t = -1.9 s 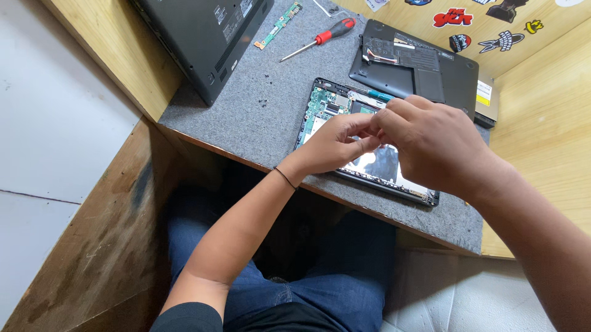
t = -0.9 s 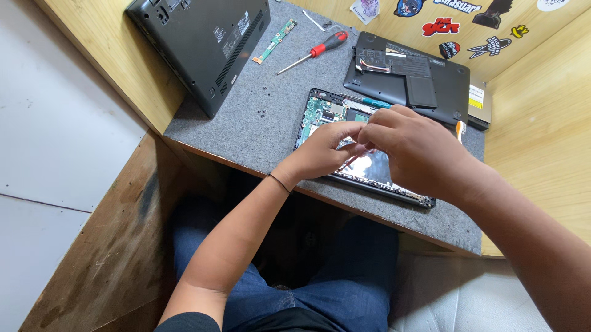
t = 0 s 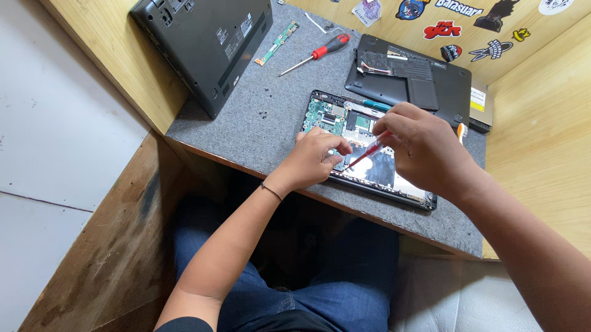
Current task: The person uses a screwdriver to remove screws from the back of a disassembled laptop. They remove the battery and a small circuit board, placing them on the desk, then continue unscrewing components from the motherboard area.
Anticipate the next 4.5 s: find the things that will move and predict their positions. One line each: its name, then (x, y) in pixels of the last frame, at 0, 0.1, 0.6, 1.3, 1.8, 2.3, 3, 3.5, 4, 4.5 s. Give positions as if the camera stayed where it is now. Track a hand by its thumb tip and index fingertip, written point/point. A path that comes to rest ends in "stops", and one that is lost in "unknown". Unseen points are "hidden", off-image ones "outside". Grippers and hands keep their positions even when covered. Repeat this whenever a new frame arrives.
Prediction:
red screwdriver with translucent handle: (377, 146) (376, 146) (357, 152) (357, 150) (360, 149) (365, 146) (375, 157) (373, 153) (373, 155) (366, 137)
left hand: (341, 158)/(350, 154) (341, 158)/(350, 155) (371, 146)/(372, 154) (366, 155)/(369, 157) (372, 154)/(378, 151) (364, 165)/(364, 136) (304, 140)/(310, 137) (312, 146)/(316, 144) (315, 151)/(319, 146) (319, 152)/(317, 152)
right hand: (388, 138)/(370, 129) (385, 139)/(368, 128) (375, 151)/(355, 155) (377, 164)/(351, 171) (370, 151)/(356, 140) (369, 143)/(384, 142) (383, 149)/(381, 146) (386, 139)/(382, 135) (386, 140)/(382, 137) (373, 120)/(373, 113)

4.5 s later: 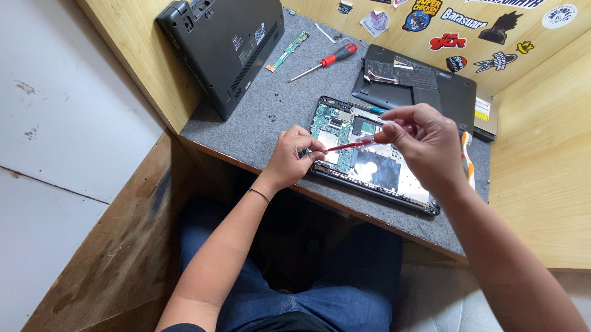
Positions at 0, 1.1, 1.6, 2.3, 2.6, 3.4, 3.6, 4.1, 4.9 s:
red screwdriver with translucent handle: (371, 140) (390, 124) (393, 123) (387, 122) (385, 124) (368, 129) (375, 131) (371, 118) (372, 117)
left hand: (325, 155)/(323, 154) (281, 89)/(279, 90) (277, 63)/(287, 46) (351, 121)/(356, 118) (352, 126)/(357, 127) (367, 120)/(380, 121) (379, 131)/(389, 133) (387, 133)/(376, 122) (380, 132)/(380, 125)
right hand: (378, 123)/(378, 118) (400, 117)/(419, 89) (398, 120)/(419, 97) (394, 118)/(411, 96) (392, 118)/(408, 96) (375, 111)/(368, 109) (403, 123)/(378, 123) (384, 113)/(375, 109) (383, 110)/(377, 108)

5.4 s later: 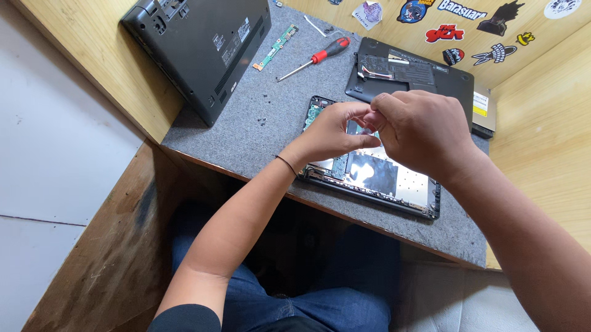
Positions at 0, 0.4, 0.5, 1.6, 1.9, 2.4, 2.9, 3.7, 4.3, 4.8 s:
red screwdriver with translucent handle: (368, 124) (380, 118) (382, 118) (454, 115) (433, 127) (425, 130) (424, 129) (423, 129) (452, 131) (384, 159)
left hand: (382, 139)/(379, 130) (344, 123)/(359, 117) (342, 128)/(355, 119) (277, 69)/(273, 72) (314, 166)/(311, 165) (315, 174)/(313, 173) (315, 174)/(315, 173) (311, 198)/(310, 192) (305, 182)/(306, 172) (306, 189)/(308, 172)
right hand: (381, 114)/(373, 111) (405, 111)/(384, 108) (404, 111)/(385, 106) (480, 120)/(482, 114) (454, 134)/(459, 128) (444, 136)/(446, 132) (443, 136)/(444, 131) (439, 135)/(447, 129) (485, 138)/(478, 137) (402, 159)/(416, 147)

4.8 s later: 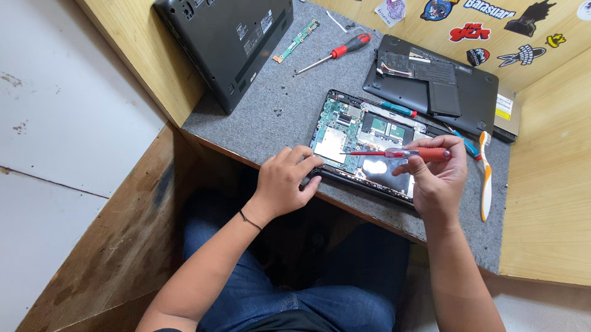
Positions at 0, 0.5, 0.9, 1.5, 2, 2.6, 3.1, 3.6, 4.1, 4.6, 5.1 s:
red screwdriver with translucent handle: (397, 154) (382, 153) (376, 153) (408, 114) (394, 90) (392, 92) (391, 93) (391, 90) (373, 101) (379, 93) (376, 89)
left hand: (317, 180)/(320, 164) (316, 176)/(317, 164) (318, 172)/(318, 164) (308, 182)/(316, 187) (323, 172)/(319, 172) (370, 62)/(376, 61) (381, 86)/(391, 81) (381, 87)/(392, 78) (377, 87)/(384, 95) (381, 97)/(387, 91) (392, 101)/(383, 90)
right hand: (416, 154)/(431, 143) (380, 153)/(395, 138) (374, 153)/(389, 137) (418, 100)/(439, 77) (402, 75)/(415, 55) (400, 79)/(415, 61) (399, 79)/(416, 56) (401, 77)/(420, 56) (372, 68)/(387, 85) (401, 91)/(382, 88) (392, 81)/(379, 80)

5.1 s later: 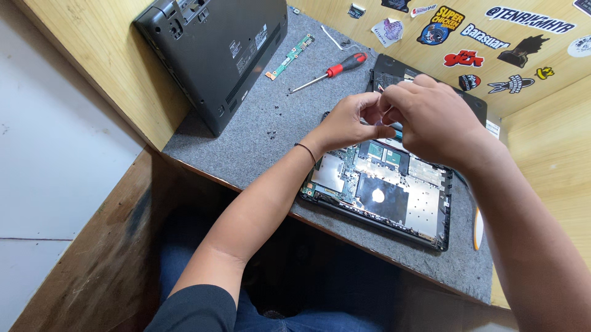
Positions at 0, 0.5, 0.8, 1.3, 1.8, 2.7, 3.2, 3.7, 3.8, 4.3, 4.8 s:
red screwdriver with translucent handle: (380, 118) (384, 117) (384, 120) (382, 122) (379, 109) (414, 123) (410, 126) (386, 122) (386, 114) (385, 114) (380, 118)
left hand: (396, 131)/(387, 119) (393, 126)/(399, 120) (391, 137)/(391, 118) (393, 121)/(395, 117) (395, 147)/(394, 123) (364, 116)/(367, 118) (364, 119)/(368, 122) (384, 127)/(387, 128) (385, 130)/(385, 123) (383, 128)/(387, 125) (383, 132)/(380, 128)
right hand: (399, 112)/(384, 109) (387, 113)/(381, 106) (393, 108)/(393, 103) (391, 107)/(386, 104) (390, 108)/(388, 108) (434, 103)/(433, 112) (422, 108)/(424, 115) (400, 121)/(384, 121) (385, 114)/(390, 104) (393, 116)/(386, 91) (399, 119)/(376, 101)

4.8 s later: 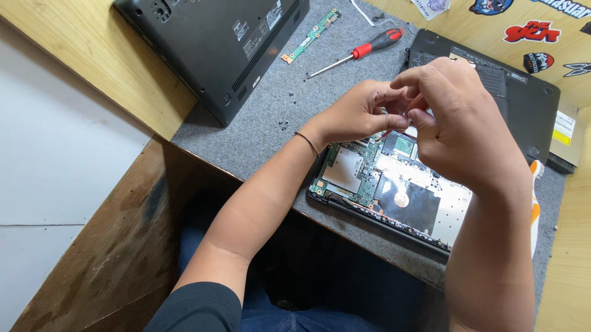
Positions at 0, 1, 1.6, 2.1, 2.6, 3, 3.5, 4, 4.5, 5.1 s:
red screwdriver with translucent handle: (404, 111) (405, 121) (411, 108) (409, 114) (409, 117) (464, 97) (430, 105) (432, 105) (436, 103) (430, 110)
left hand: (409, 127)/(405, 123) (405, 116)/(419, 116) (413, 114)/(404, 102) (405, 125)/(411, 113) (406, 126)/(408, 118) (389, 141)/(392, 135) (378, 136)/(380, 137) (379, 138)/(379, 140) (386, 139)/(383, 136) (379, 133)/(376, 136)
right hand: (427, 114)/(397, 91) (406, 97)/(431, 103) (410, 101)/(421, 94) (409, 97)/(425, 101) (407, 115)/(411, 104) (472, 84)/(483, 73) (428, 98)/(436, 89) (437, 95)/(443, 84) (440, 93)/(449, 83) (434, 98)/(439, 88)

